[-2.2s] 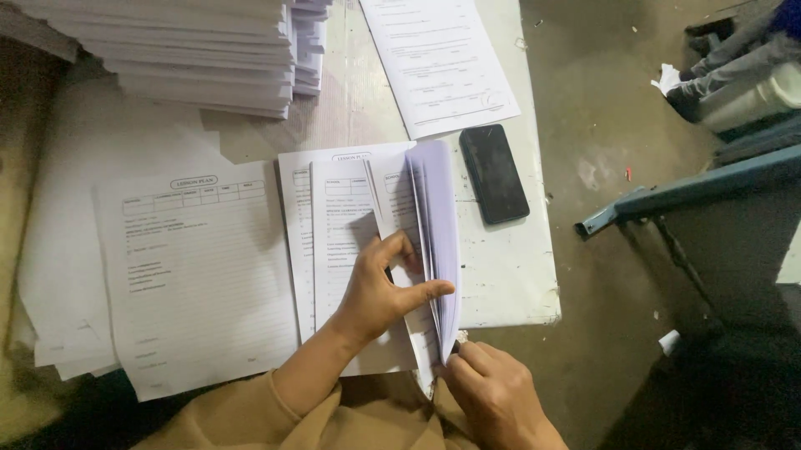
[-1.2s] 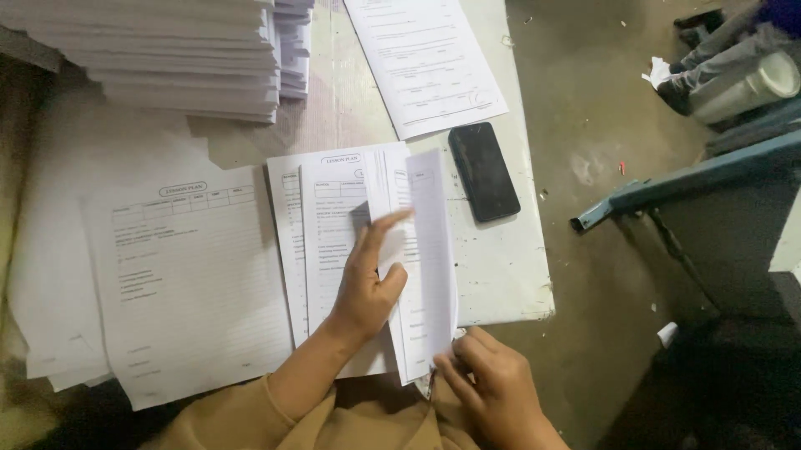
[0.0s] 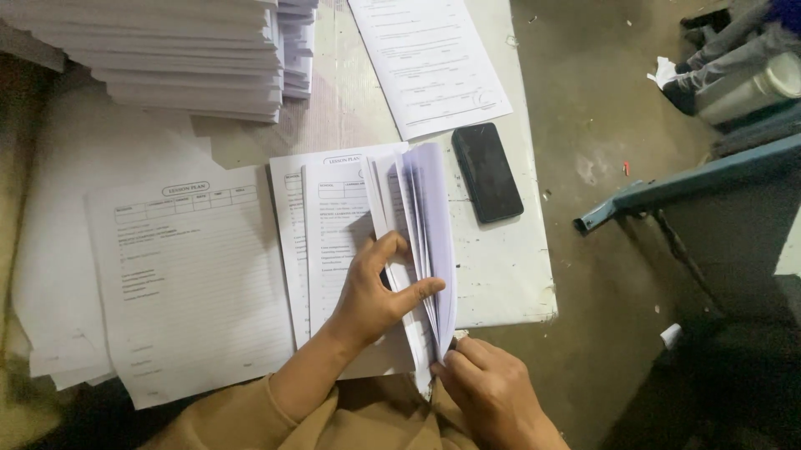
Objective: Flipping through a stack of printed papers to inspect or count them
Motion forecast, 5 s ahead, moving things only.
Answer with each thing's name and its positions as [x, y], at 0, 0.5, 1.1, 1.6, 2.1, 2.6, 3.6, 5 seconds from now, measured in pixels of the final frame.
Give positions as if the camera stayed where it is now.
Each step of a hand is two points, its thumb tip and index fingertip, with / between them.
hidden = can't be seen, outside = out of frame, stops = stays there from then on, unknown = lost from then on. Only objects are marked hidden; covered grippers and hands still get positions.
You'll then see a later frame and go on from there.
left hand: [440, 284]/[411, 266] [405, 269]/[398, 200] [444, 286]/[407, 274] [438, 277]/[407, 269] [401, 272]/[426, 244] [445, 287]/[409, 273] [409, 268]/[417, 234] [439, 280]/[407, 266]

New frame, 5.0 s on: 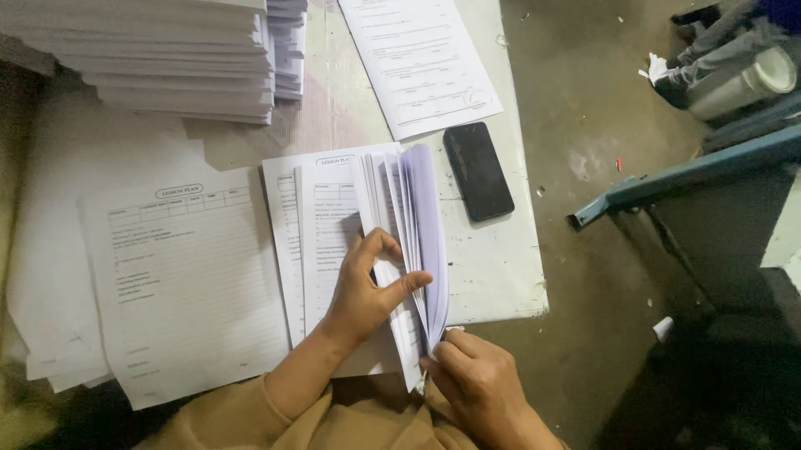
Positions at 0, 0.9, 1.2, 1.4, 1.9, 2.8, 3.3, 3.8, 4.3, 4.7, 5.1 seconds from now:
left hand: [429, 276]/[399, 263] [434, 283]/[404, 265] [433, 281]/[401, 269] [432, 279]/[401, 269] [430, 278]/[401, 270] [398, 266]/[385, 263] [437, 285]/[403, 267] stops
right hand: [425, 356]/[452, 375] [427, 355]/[452, 375] [422, 355]/[448, 376] [425, 352]/[452, 376] [424, 354]/[448, 372] [438, 357]/[460, 354] [425, 352]/[450, 376] [427, 352]/[449, 372] [426, 354]/[449, 372] [433, 354]/[451, 372] [423, 352]/[445, 367]

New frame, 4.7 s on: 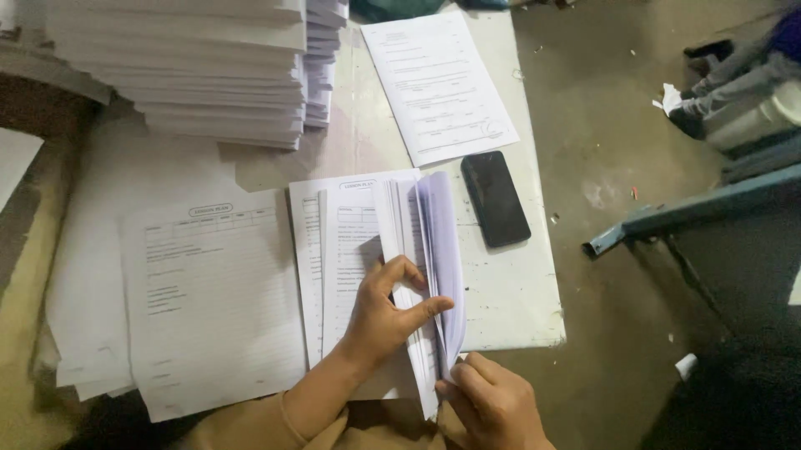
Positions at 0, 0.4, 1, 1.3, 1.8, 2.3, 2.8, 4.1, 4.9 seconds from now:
left hand: [450, 304]/[421, 291] [448, 306]/[417, 291] [444, 300]/[416, 291] [443, 296]/[416, 291] [438, 293]/[418, 291] [445, 296]/[420, 291] [418, 286]/[408, 288] [437, 293]/[416, 293] [451, 306]/[421, 293]
right hand: [448, 380]/[466, 400] [437, 377]/[460, 394] [434, 374]/[453, 391] [436, 377]/[459, 392] [442, 379]/[467, 394] [442, 378]/[466, 396] [456, 379]/[474, 381] [440, 381]/[466, 400] [437, 378]/[460, 401]

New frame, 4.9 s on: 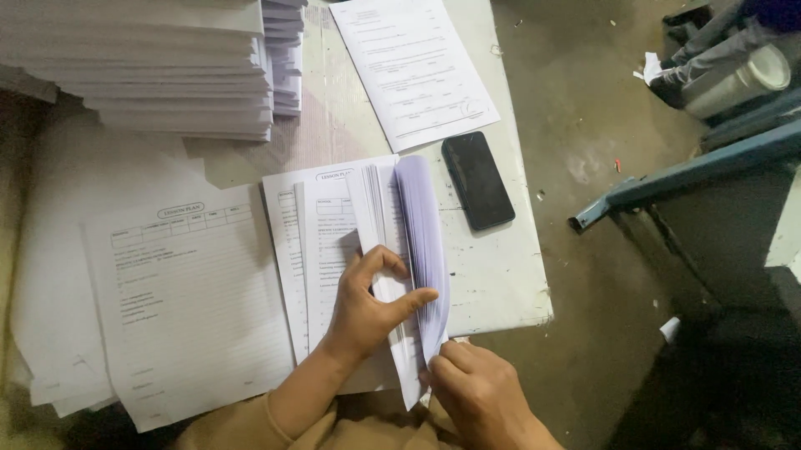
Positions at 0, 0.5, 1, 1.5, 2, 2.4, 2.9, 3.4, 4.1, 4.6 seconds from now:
sheaf of lesson plan sheets: [382, 280] [382, 281] [384, 281] [387, 285] [331, 309] [217, 313] [195, 306] [201, 305] [188, 307] [188, 307]
stack of lesson plan forms: [428, 265] [429, 266] [431, 266] [433, 270] [386, 301] [386, 301] [386, 301] [386, 301] [392, 288] [407, 274]
left hand: [434, 293]/[404, 281] [428, 285]/[405, 279] [426, 285]/[403, 281] [427, 285]/[403, 283] [328, 296]/[312, 305] [132, 320]/[103, 301] [106, 333]/[65, 286] [153, 318]/[130, 280] [417, 263]/[416, 250] [438, 306]/[385, 212]
right hand: [424, 366]/[448, 387] [429, 363]/[454, 388] [428, 367]/[453, 386] [431, 374]/[461, 391] [451, 355]/[474, 367] [453, 352]/[474, 361] [453, 354]/[472, 364] [457, 354]/[469, 371] [435, 365]/[463, 384] [427, 381]/[454, 399]

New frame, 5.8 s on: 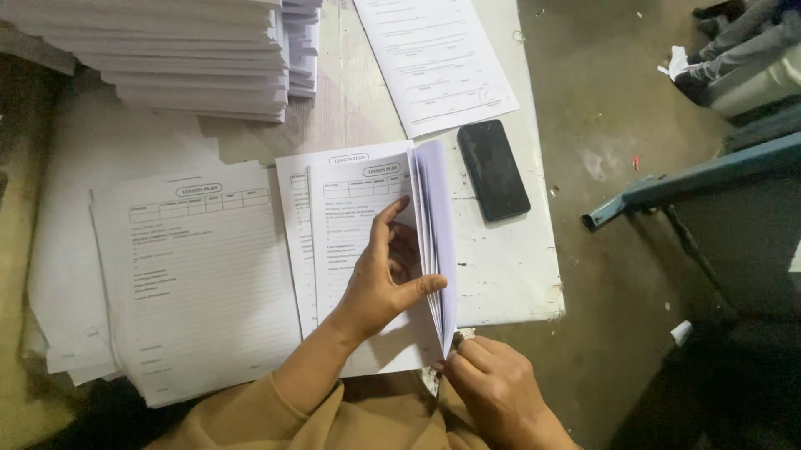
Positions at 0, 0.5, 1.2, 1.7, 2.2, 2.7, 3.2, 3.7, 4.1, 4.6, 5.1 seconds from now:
sheaf of lesson plan sheets: [423, 256] [405, 262] [393, 259] stops
left hand: [444, 281]/[405, 201] [411, 268]/[430, 218] [450, 289]/[409, 273] [446, 282]/[409, 270] [446, 275]/[393, 276] [407, 263]/[396, 244] [450, 290]/[417, 264] [447, 280]/[415, 266] [445, 277]/[416, 267] [411, 266]/[401, 224] [450, 287]/[415, 267]
right hand: [444, 357]/[469, 387] [453, 356]/[476, 360] [444, 354]/[464, 382] [441, 353]/[467, 381] [443, 355]/[470, 380] [453, 365]/[470, 359] [442, 356]/[469, 383] [441, 354]/[466, 380] [441, 357]/[465, 379] [446, 355]/[473, 361] [440, 355]/[462, 379]

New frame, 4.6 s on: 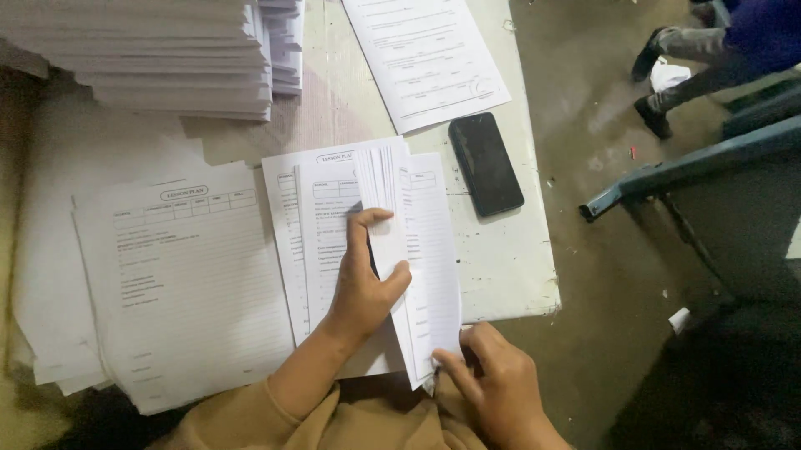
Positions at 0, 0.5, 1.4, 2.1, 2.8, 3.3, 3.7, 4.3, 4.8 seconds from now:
sheaf of lesson plan sheets: [389, 256] [385, 261] [388, 264] [387, 262] [387, 264] [389, 263] [389, 264] [335, 286] [197, 302]
stack of lesson plan forms: [432, 261] [431, 253] [433, 254] [433, 259] [432, 254] [435, 253] [435, 254] [402, 274] [373, 288]
left hand: [401, 265]/[389, 222] [440, 286]/[405, 266] [436, 276]/[404, 266] [406, 263]/[420, 253] [438, 281]/[406, 265] [438, 279]/[407, 267] [437, 278]/[405, 266] [329, 274]/[331, 271] [108, 319]/[49, 278]
right hand: [439, 353]/[467, 359] [432, 354]/[455, 378] [434, 352]/[459, 375] [440, 355]/[461, 370] [430, 357]/[453, 375] [432, 356]/[460, 379] [431, 358]/[461, 379] [454, 361]/[481, 393] [312, 416]/[325, 378]

